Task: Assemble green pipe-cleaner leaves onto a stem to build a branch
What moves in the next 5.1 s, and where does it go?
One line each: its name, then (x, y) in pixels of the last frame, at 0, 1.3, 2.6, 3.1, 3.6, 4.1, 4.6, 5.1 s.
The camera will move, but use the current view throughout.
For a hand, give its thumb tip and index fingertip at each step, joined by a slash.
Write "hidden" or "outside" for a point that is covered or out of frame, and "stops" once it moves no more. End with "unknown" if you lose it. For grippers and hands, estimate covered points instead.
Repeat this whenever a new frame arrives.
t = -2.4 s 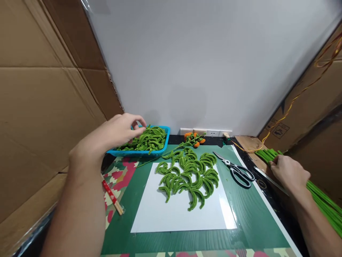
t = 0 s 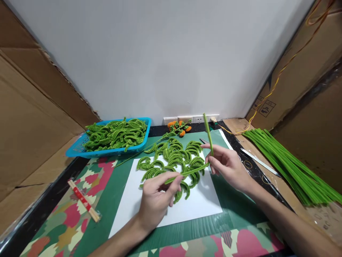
green pipe cleaner: (206, 164) (191, 174) (196, 174) (192, 167) (194, 174) (191, 179) (189, 179) (187, 176)
left hand: (180, 177)/(184, 181) (188, 181)/(187, 178) (183, 177)/(184, 175) (177, 169)/(175, 172) (180, 172)/(177, 175) (186, 178)/(183, 183) (185, 177)/(183, 184) (182, 173)/(182, 180)
right hand: (208, 157)/(200, 148) (214, 165)/(201, 162) (213, 164)/(204, 168) (204, 170)/(201, 155) (202, 168)/(196, 161) (200, 178)/(194, 172) (197, 183)/(193, 175) (196, 179)/(193, 174)

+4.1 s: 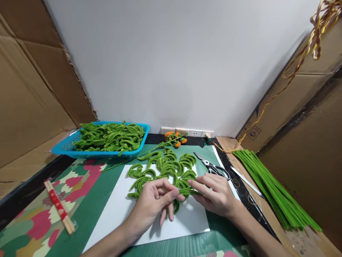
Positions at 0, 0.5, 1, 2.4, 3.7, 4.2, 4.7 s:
green pipe cleaner: (185, 191) (183, 191) (182, 188) (182, 179) (178, 175) stops
left hand: (182, 190)/(176, 196) (181, 188)/(176, 197) (178, 184)/(175, 192) (167, 174)/(166, 181) (161, 166)/(158, 173) stops
right hand: (194, 192)/(189, 184) (190, 196)/(188, 187) (190, 191)/(188, 187) (198, 183)/(196, 182) (200, 182)/(196, 180) (200, 180)/(197, 177) (200, 181)/(196, 178)

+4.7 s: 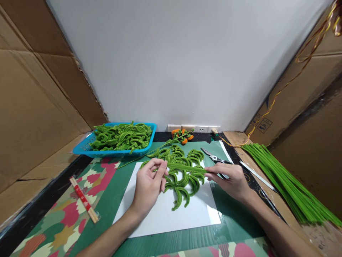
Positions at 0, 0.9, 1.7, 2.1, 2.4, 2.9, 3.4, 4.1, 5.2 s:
green pipe cleaner: (186, 168) (185, 168) (182, 170) (182, 183) (189, 207) (191, 174) (194, 179) (194, 181) (194, 192)
left hand: (168, 161)/(166, 167) (168, 161)/(166, 166) (177, 167)/(176, 166) (183, 173)/(184, 183) (199, 201)/(199, 214) (183, 172)/(184, 172) (188, 177)/(187, 180) (187, 178)/(182, 184) (193, 189)/(190, 193)
right hand: (208, 174)/(204, 171) (208, 175)/(204, 174) (205, 179)/(203, 176) (199, 209)/(196, 195) (197, 190)/(192, 186) (205, 171)/(205, 169) (202, 183)/(201, 180) (202, 182)/(204, 187) (202, 194)/(201, 203)

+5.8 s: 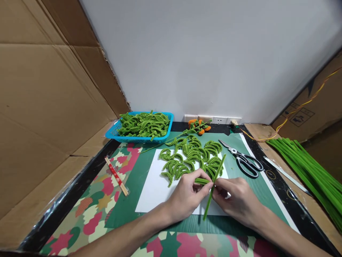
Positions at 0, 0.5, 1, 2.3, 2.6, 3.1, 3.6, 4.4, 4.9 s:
green pipe cleaner: (213, 184) (209, 173) (208, 175) (209, 177) (209, 181) (208, 181) (210, 179) (226, 165) (223, 164)
left hand: (214, 183)/(211, 186) (210, 173)/(204, 174) (213, 177)/(206, 176) (214, 181)/(208, 179) (210, 184)/(209, 185) (208, 181)/(207, 183) (213, 181)/(207, 180) (219, 191)/(215, 176) (215, 183)/(210, 177)
right hand: (216, 187)/(221, 200) (217, 178)/(213, 176) (220, 181)/(211, 177) (226, 188)/(210, 179) (222, 192)/(208, 185) (210, 182)/(212, 188) (212, 182)/(212, 186) (228, 163)/(223, 164) (223, 164)/(218, 165)

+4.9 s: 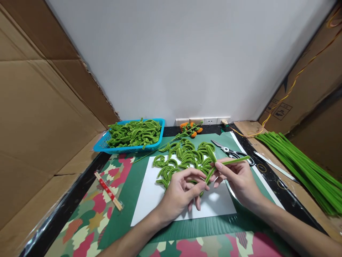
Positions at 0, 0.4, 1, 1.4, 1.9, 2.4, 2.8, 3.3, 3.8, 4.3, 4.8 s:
green pipe cleaner: (216, 166) (212, 171) (204, 182) (203, 180) (206, 179) (206, 178) (205, 178) (205, 180) (208, 186) (209, 195) (212, 196)
left hand: (209, 186)/(206, 180) (200, 176)/(195, 178) (202, 174)/(197, 175) (204, 176)/(203, 180) (209, 182)/(207, 186) (212, 188)/(213, 188) (210, 186)/(215, 189) (211, 188)/(215, 192) (218, 200)/(214, 215) (222, 213)/(215, 230) (223, 209)/(216, 221)
right hand: (215, 166)/(212, 167) (212, 172)/(211, 176) (202, 190)/(207, 197) (200, 187)/(203, 196) (205, 187)/(208, 177) (208, 178)/(210, 182) (207, 179)/(208, 179) (206, 182)/(209, 180) (204, 190)/(211, 195) (204, 198)/(204, 195) (206, 188)/(208, 191)

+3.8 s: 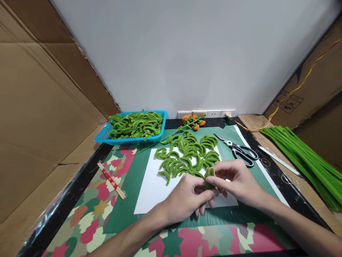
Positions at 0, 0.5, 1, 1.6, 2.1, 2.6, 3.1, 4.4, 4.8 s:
green pipe cleaner: (210, 178) (211, 188) (214, 188) (215, 189) (210, 180) (204, 173) (204, 173) (199, 168) (199, 171)
left hand: (219, 192)/(215, 206) (223, 204)/(216, 220) (225, 202)/(217, 212) (216, 182)/(222, 189) (218, 183)/(217, 190) (209, 171)/(210, 177) (206, 167)/(206, 178) (202, 164)/(203, 176) (205, 169)/(206, 174)
right hand: (206, 182)/(213, 187) (206, 190)/(206, 187) (208, 181)/(210, 184) (209, 176)/(215, 178) (211, 172)/(221, 182) (211, 171)/(212, 174) (216, 173)/(211, 160) (214, 174)/(212, 179) (213, 175)/(209, 177)

